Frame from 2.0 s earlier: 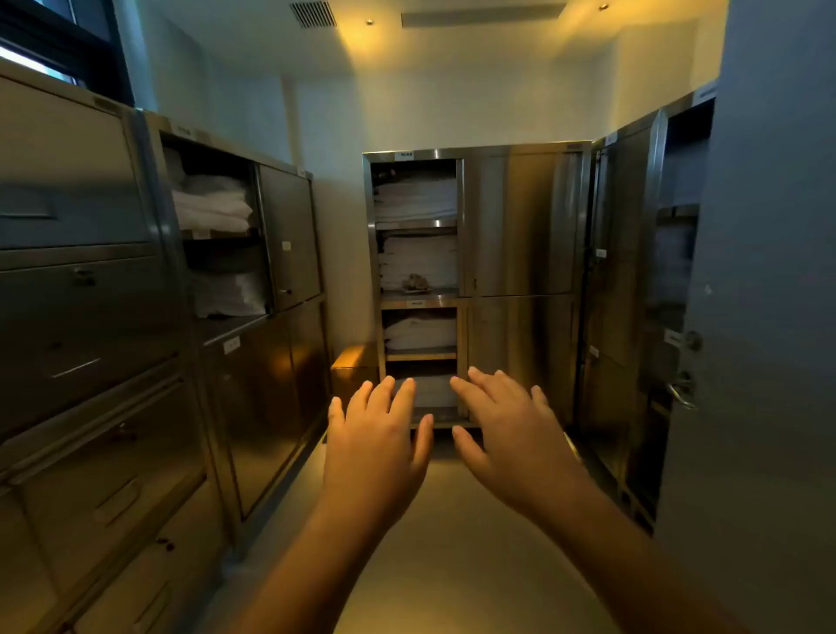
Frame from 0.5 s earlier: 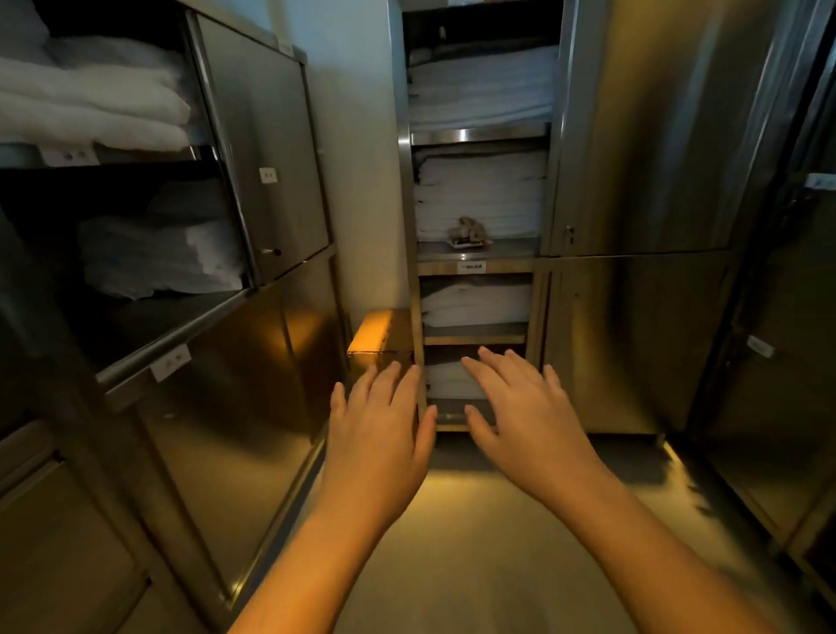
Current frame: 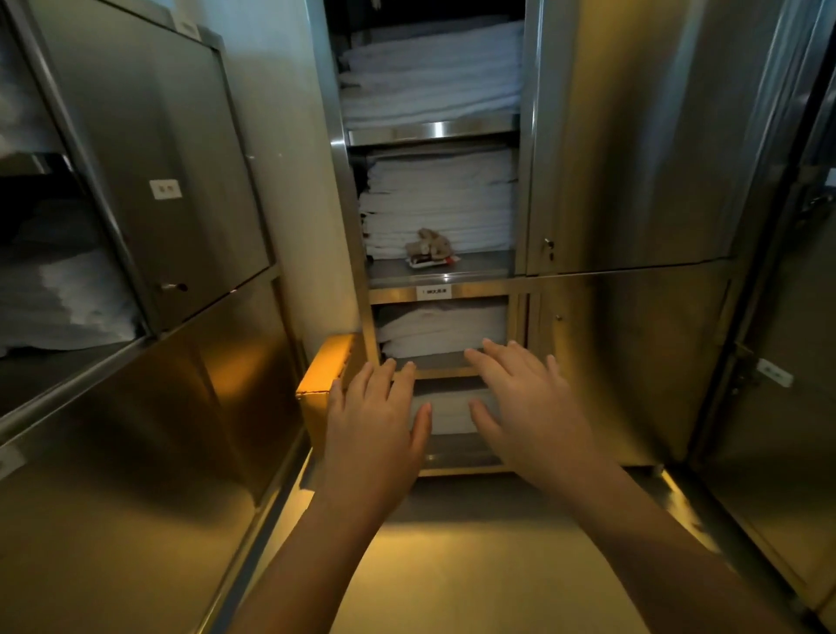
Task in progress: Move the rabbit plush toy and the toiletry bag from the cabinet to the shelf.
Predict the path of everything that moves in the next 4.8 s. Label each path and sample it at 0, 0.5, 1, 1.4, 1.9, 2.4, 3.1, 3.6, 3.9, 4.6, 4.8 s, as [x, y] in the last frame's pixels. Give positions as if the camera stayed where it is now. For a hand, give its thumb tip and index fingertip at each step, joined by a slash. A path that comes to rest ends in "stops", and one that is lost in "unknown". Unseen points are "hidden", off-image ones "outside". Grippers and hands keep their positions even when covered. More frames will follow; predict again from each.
beige rabbit plush toy: [428, 246] [428, 246] [428, 246] [428, 246] [428, 246] [428, 246] [428, 243] [430, 245] [429, 245] [417, 239] [407, 244]
left hand: [429, 394]/[415, 347] [444, 326]/[436, 301] [416, 279]/[411, 261] [425, 267]/[423, 254] [442, 253]/[438, 241] [434, 251]/[432, 243] [428, 248]/[426, 237] [431, 248]/[431, 236] [432, 246]/[434, 236] [422, 238]/[419, 236] [410, 243]/[408, 239]
right hand: [466, 392]/[461, 341] [456, 330]/[455, 299] [421, 279]/[422, 259] [433, 266]/[433, 249] [449, 255]/[447, 241] [443, 253]/[441, 243] [437, 246]/[437, 240] [439, 249]/[438, 240] [438, 248]/[439, 239] [433, 246]/[429, 231] [429, 251]/[424, 234]

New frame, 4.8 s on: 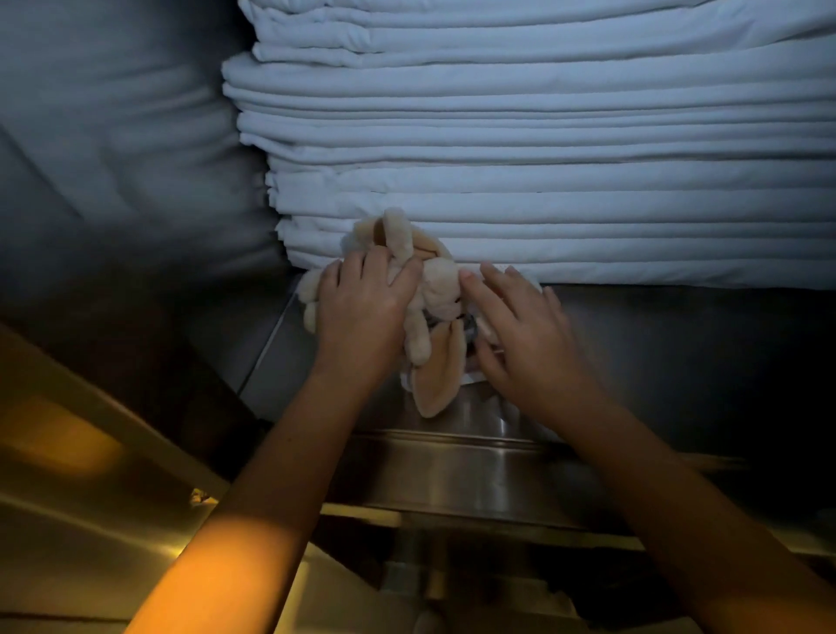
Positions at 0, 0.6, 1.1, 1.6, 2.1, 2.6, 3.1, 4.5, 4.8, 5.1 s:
beige rabbit plush toy: [398, 288] [356, 319] [353, 316] [347, 319] [361, 318] [406, 361] [371, 448] hidden hidden hidden
white and red plastic toiletry pouch: [470, 359] [485, 330] [490, 328] [485, 324] [516, 326] [579, 361] [568, 420] outside outside outside
left hand: [408, 297]/[405, 266] [365, 325]/[354, 297] [359, 335]/[350, 296] [354, 321]/[347, 279] [369, 317]/[365, 274] [414, 369]/[409, 323] [373, 454]/[365, 404] unknown
right hand: [473, 335]/[464, 268] [436, 377]/[423, 306] [442, 377]/[419, 313] [436, 356]/[407, 307] [469, 365]/[445, 307] [533, 410]/[499, 338] [523, 479]/[485, 407] outside outside outside

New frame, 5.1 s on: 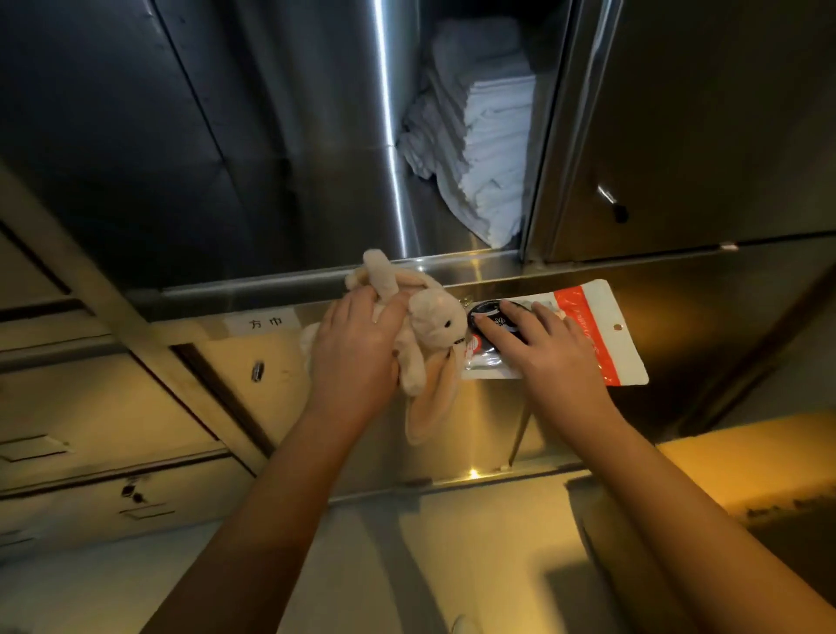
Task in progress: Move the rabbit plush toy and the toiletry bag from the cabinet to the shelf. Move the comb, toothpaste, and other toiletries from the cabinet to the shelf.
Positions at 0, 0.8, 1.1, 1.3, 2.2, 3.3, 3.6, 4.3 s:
beige rabbit plush toy: [397, 324] [331, 259] [300, 227] [298, 224] [302, 197] [233, 225] [209, 222] [206, 207]
white and red plastic toiletry pouch: [549, 335] [446, 260] [407, 233] [397, 228] [378, 200] [301, 195] [285, 198] [283, 192]
left hand: [408, 342]/[401, 291] [348, 269]/[329, 232] [315, 235]/[304, 198] [312, 235]/[301, 192] [320, 219]/[326, 182] [265, 209]/[243, 190] [260, 212]/[249, 197] [229, 240]/[207, 222]
right hand: [517, 367]/[486, 312] [427, 291]/[406, 252] [393, 265]/[370, 225] [381, 258]/[358, 222] [358, 219]/[350, 194] [280, 246]/[265, 212] [268, 253]/[252, 216] [246, 239]/[224, 215]

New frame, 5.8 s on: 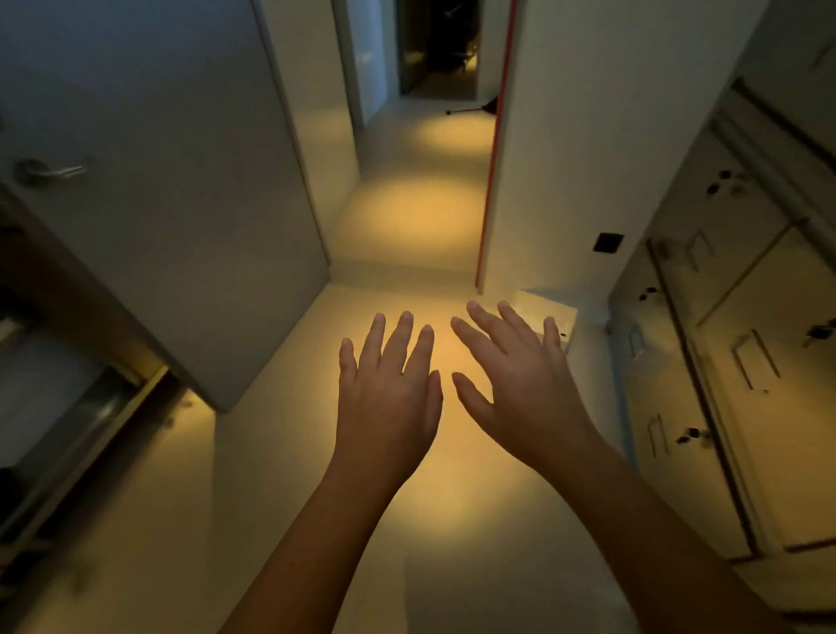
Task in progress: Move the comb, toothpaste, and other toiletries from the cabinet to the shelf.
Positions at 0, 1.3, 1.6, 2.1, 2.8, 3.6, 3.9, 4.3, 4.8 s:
left hand: [431, 382]/[419, 336] outside outside outside outside outside outside outside outside
right hand: [443, 366]/[445, 306] [27, 286]/[2, 253] outside outside outside outside outside outside outside

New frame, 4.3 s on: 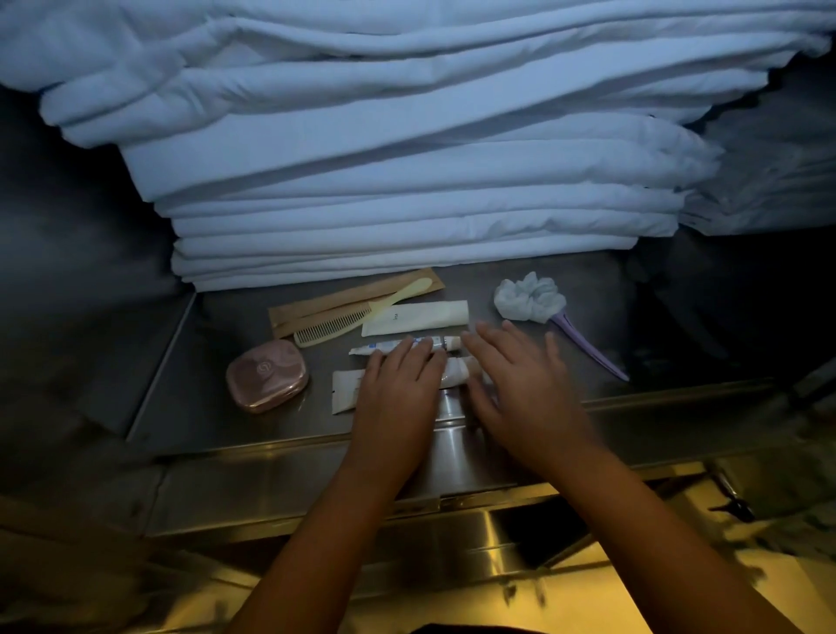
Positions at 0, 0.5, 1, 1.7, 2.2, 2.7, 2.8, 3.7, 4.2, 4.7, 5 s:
large white cream tube: [398, 380] [429, 366] [459, 341] [490, 340] [487, 339] [489, 338] [489, 338] [443, 331] [288, 451] outside hidden
purple hair clip: [590, 348] [590, 348] [569, 327] [573, 323] [575, 328] [580, 320] [585, 314] [507, 277] [355, 352] [166, 601] outside
left hand: [422, 400]/[433, 358] [441, 393]/[461, 340] [471, 370]/[497, 321] [505, 389]/[526, 327] [501, 387]/[521, 321] [499, 393]/[519, 320] [500, 391]/[521, 319] [470, 335]/[476, 304] [337, 446]/[324, 388] outside unknown
right hand: [471, 375]/[463, 333] [515, 372]/[508, 329] [556, 355]/[557, 320] [575, 342]/[574, 308] [562, 350]/[559, 313] [570, 351]/[568, 310] [576, 348]/[572, 302] [553, 324]/[519, 275] [432, 373]/[371, 345] [308, 574]/[188, 571] outside

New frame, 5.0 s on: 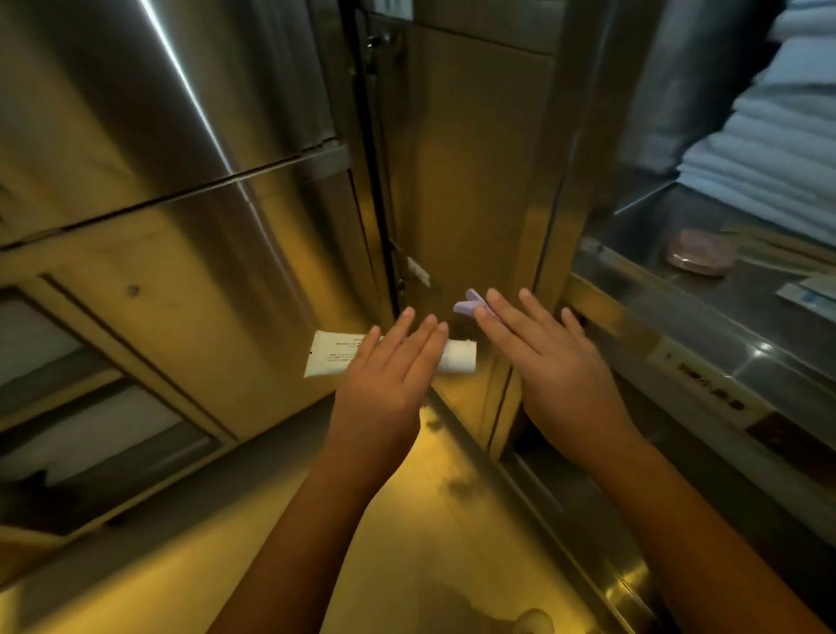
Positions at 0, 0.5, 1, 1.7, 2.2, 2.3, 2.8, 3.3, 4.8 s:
large white cream tube: [389, 354] [56, 493] outside outside outside hidden hidden hidden hidden
purple hair clip: [473, 306] [161, 385] outside outside outside outside hidden hidden hidden
left hand: [417, 365]/[433, 326] [88, 499]/[106, 433] outside outside outside unknown
right hand: [529, 356]/[485, 307] [267, 423]/[163, 385] [56, 417]/outside outside outside outside unknown

